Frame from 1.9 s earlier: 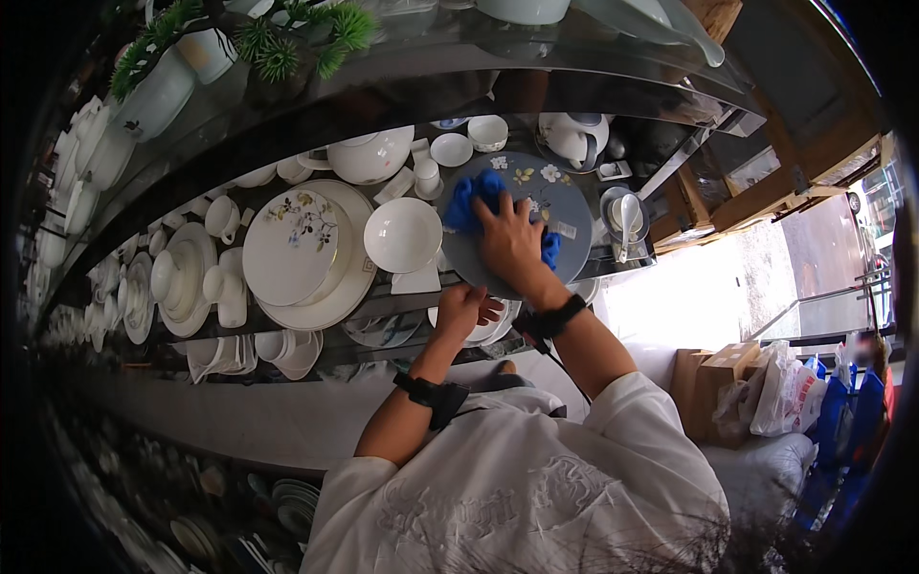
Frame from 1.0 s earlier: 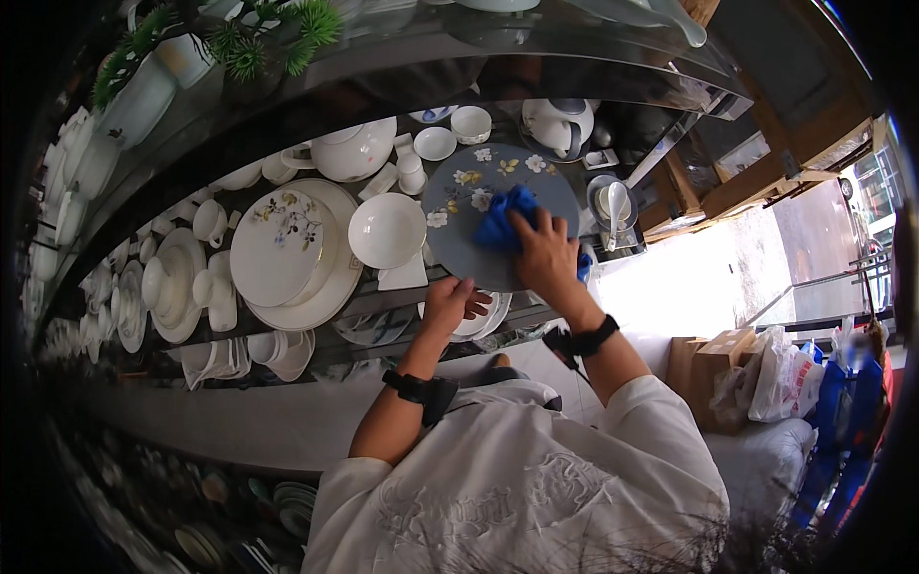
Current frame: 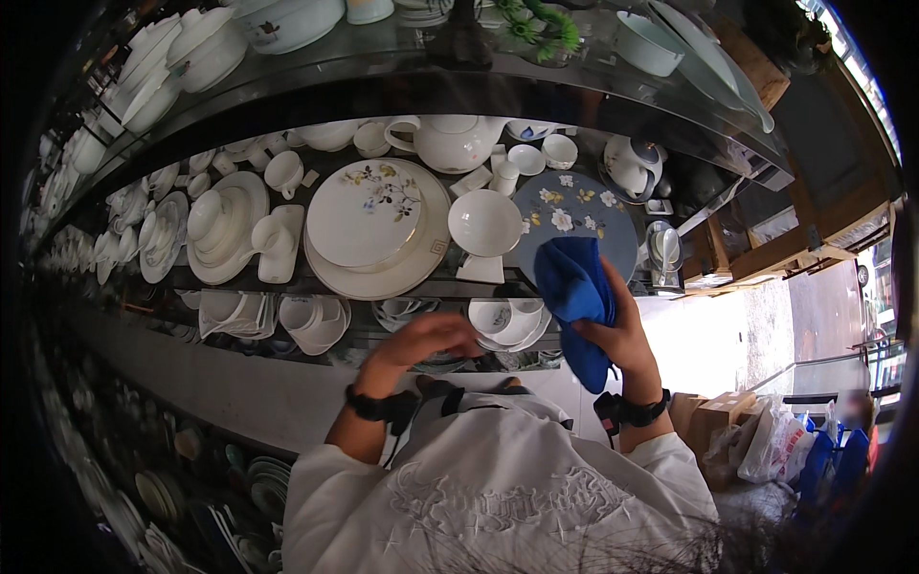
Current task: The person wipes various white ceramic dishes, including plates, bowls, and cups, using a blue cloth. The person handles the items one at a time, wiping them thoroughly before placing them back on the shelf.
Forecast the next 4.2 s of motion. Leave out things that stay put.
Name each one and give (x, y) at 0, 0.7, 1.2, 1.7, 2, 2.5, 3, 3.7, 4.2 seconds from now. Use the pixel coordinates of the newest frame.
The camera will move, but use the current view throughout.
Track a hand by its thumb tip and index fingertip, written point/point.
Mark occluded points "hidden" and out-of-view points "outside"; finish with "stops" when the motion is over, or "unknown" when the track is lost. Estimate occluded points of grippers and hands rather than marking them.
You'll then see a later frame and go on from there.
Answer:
blue cloth: (577, 298) (422, 266) (435, 272) (623, 328) (621, 312) (618, 297) (625, 298) (532, 271) (617, 289)
white plate with floral print: (365, 212) (368, 213) (361, 211) (576, 251) (575, 250) (572, 238) (579, 234) stops
small white bowl: (484, 222) (484, 222) (484, 222) (484, 222) (484, 222) (484, 222) (484, 222) (476, 221) (580, 232)
left hand: (461, 336)/(477, 336) (334, 246)/(333, 234) (323, 252)/(320, 233) (538, 284)/(530, 257) (537, 271)/(533, 262) (536, 262)/(524, 247) (549, 280)/(530, 245) (480, 262)/(467, 252) (570, 266)/(562, 254)
right hand: (575, 325)/(588, 259) (427, 245)/(422, 234) (445, 257)/(436, 242) (638, 322)/(622, 300) (632, 303)/(620, 290) (629, 284)/(618, 273) (637, 287)/(625, 274) (550, 259)/(526, 248) (636, 280)/(613, 264)

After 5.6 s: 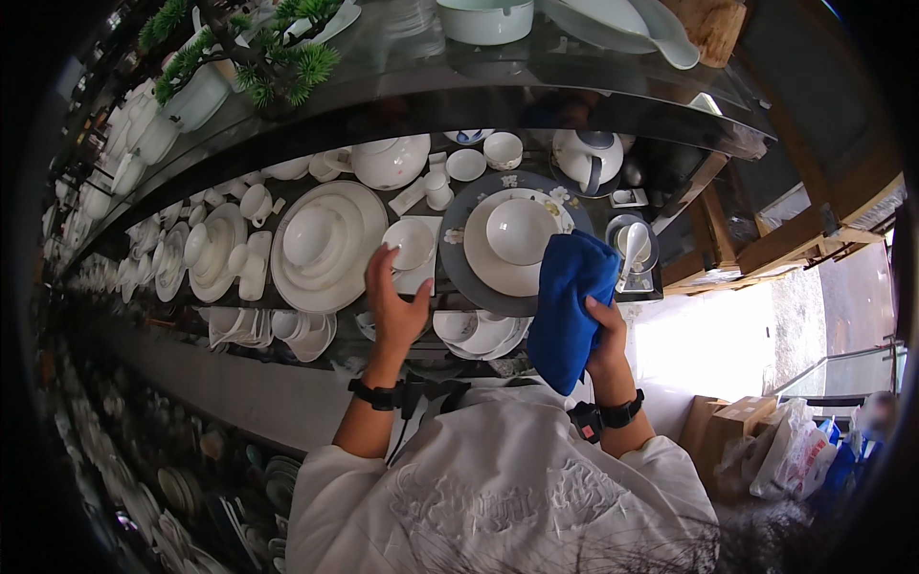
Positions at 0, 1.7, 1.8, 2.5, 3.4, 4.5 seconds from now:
blue cloth: (572, 304) (355, 385) (358, 387) (370, 378) (380, 321) (433, 362)
white cup with handle: (408, 245) (333, 354) (337, 353) (303, 356) (350, 346) (397, 322)
left hand: (427, 282)/(397, 248) (341, 353)/(340, 330) (342, 348)/(347, 330) (305, 368)/(315, 324) (349, 352)/(349, 323) (394, 327)/(397, 303)
right hand: (589, 300)/(574, 271) (356, 394)/(335, 370) (361, 392)/(339, 371) (382, 404)/(368, 372) (372, 351)/(386, 300) (411, 368)/(448, 318)

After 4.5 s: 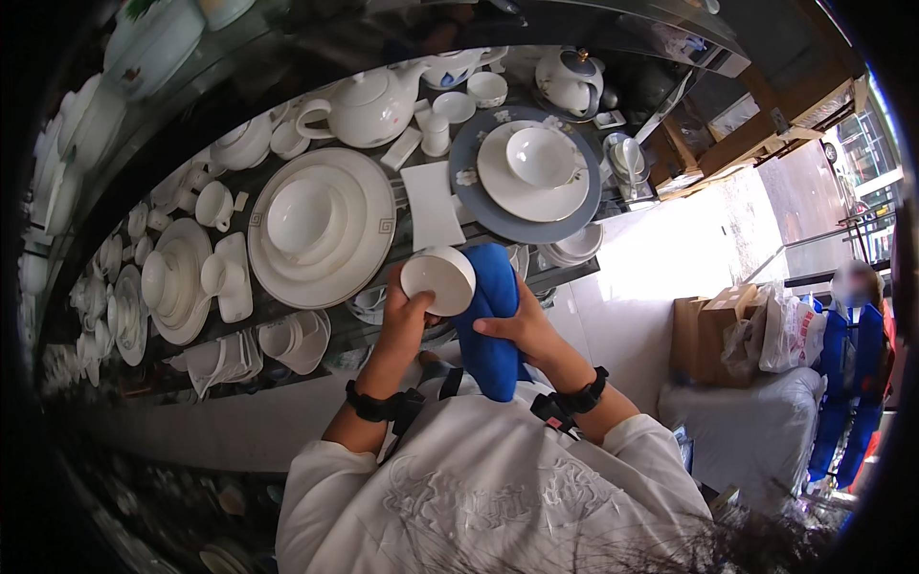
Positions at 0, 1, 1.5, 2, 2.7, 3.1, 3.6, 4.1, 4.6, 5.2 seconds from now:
blue cloth: (490, 311) (506, 223) (480, 219) (489, 217) (470, 280) (428, 284) (428, 339) (385, 389) (268, 426) (255, 398)
white cup with handle: (437, 281) (434, 195) (419, 201) (429, 192) stops
white bowl with thin rim line: (300, 217) (300, 217) (300, 217) (300, 217) (305, 213) (340, 291) (365, 380) (334, 399) (231, 407) (241, 407)
left hand: (428, 291)/(420, 265) (407, 207)/(413, 215) (403, 212)/(400, 231) (386, 232)/(368, 220) (326, 247)/(305, 246) (352, 337)/(332, 327) (409, 401)/(330, 340) (362, 420)/(305, 353) (229, 413)/(230, 361) (225, 392)/(248, 369)
right hand: (474, 324)/(485, 263) (514, 231)/(499, 183) (482, 223)/(473, 182) (494, 220)/(484, 181) (477, 293)/(474, 238) (417, 288)/(427, 238) (415, 364)/(404, 317) (373, 412)/(348, 353) (281, 435)/(241, 407) (263, 407)/(238, 399)

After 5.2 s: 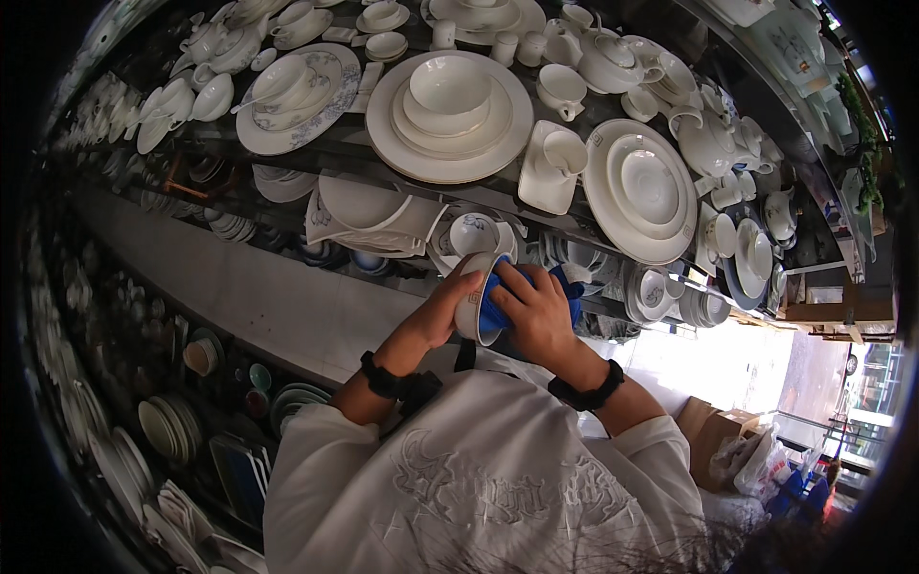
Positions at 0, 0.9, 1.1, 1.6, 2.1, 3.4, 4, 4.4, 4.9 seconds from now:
blue cloth: (514, 298) (638, 279) (638, 297) (656, 297) (673, 293) (705, 323) (739, 293) (737, 273) (741, 275)
white bowl with thin rim line: (480, 298) (592, 319) (624, 337) (674, 341) (670, 301) (696, 296) (740, 248) (729, 228) (732, 230)
left hand: (478, 272)/(498, 260) (574, 313)/(575, 275) (616, 342)/(606, 290) (655, 342)/(637, 287) (622, 295)/(625, 267) (655, 288)/(652, 267) (710, 225)/(693, 220) (697, 202)/(681, 186) (701, 206)/(681, 201)
right hand: (508, 312)/(489, 288) (626, 311)/(644, 267) (636, 330)/(655, 284) (654, 316)/(665, 284) (662, 308)/(676, 274) (699, 334)/(709, 292) (748, 301)/(740, 272) (747, 277)/(737, 252) (750, 280)/(741, 254)

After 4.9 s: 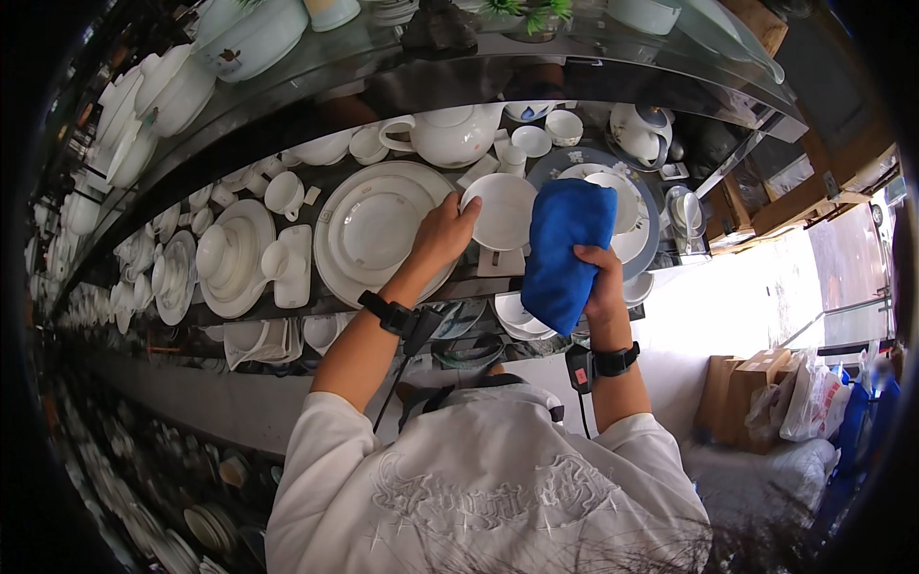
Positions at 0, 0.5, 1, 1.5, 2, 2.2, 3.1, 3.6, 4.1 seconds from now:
blue cloth: (569, 250) (527, 291) (451, 314) (424, 260) (373, 303) (379, 280) (379, 291) (384, 319) (400, 296)
small white saucer: (379, 231) (379, 231) (386, 230) (366, 269) (348, 294) (358, 308) (344, 298) (323, 300) (306, 313)
left hand: (473, 202)/(463, 207) (364, 245)/(344, 222) (369, 239)/(351, 213) (368, 304)/(358, 253) (360, 332)/(350, 267) (369, 338)/(357, 278) (362, 343)/(346, 284) (341, 347)/(300, 281) (323, 351)/(320, 298)
right hand: (578, 250)/(564, 221) (534, 314)/(525, 256) (450, 327)/(455, 282) (429, 302)/(434, 252) (404, 327)/(369, 304) (402, 314)/(372, 282) (349, 313)/(382, 253) (362, 331)/(376, 265) (382, 298)/(403, 253)

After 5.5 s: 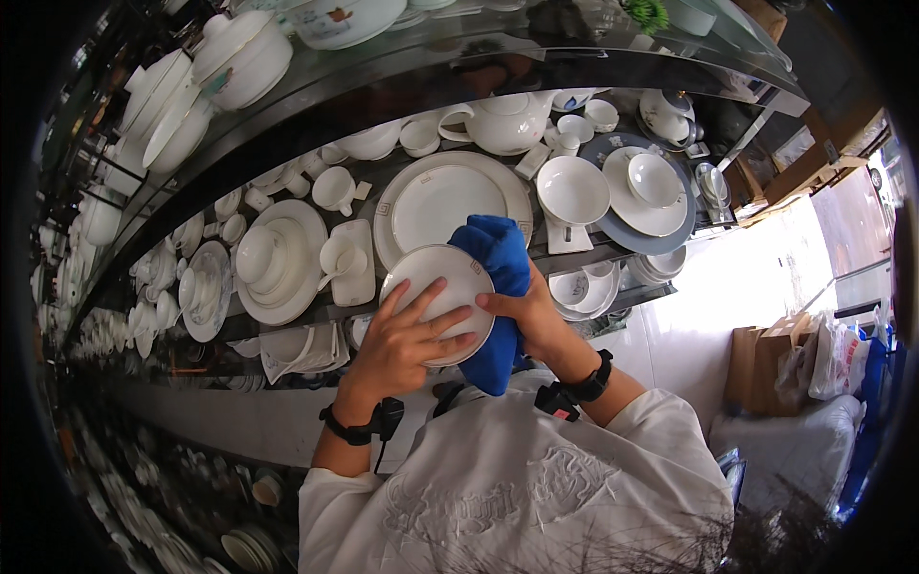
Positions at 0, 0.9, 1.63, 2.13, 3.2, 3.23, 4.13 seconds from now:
blue cloth: (497, 287) (713, 276) (687, 234) (706, 242) (511, 264) (510, 269) (414, 304)
small white saucer: (437, 304) (656, 225) (655, 178) stops
white gold-rimmed plate: (447, 212) (447, 212) (447, 212) (447, 212) (445, 222) (441, 224) (423, 265)
left hand: (428, 346)/(472, 338) (614, 249)/(605, 215) (630, 196)/(620, 179) (633, 256)/(626, 233) (426, 263)/(409, 246) (425, 266)/(408, 247) (426, 339)/(412, 290)
right hand: (478, 301)/(485, 241) (722, 271)/(715, 243) (696, 224)/(689, 204) (719, 237)/(712, 214) (503, 258)/(504, 235) (502, 262)/(503, 238) (438, 322)/(404, 295)

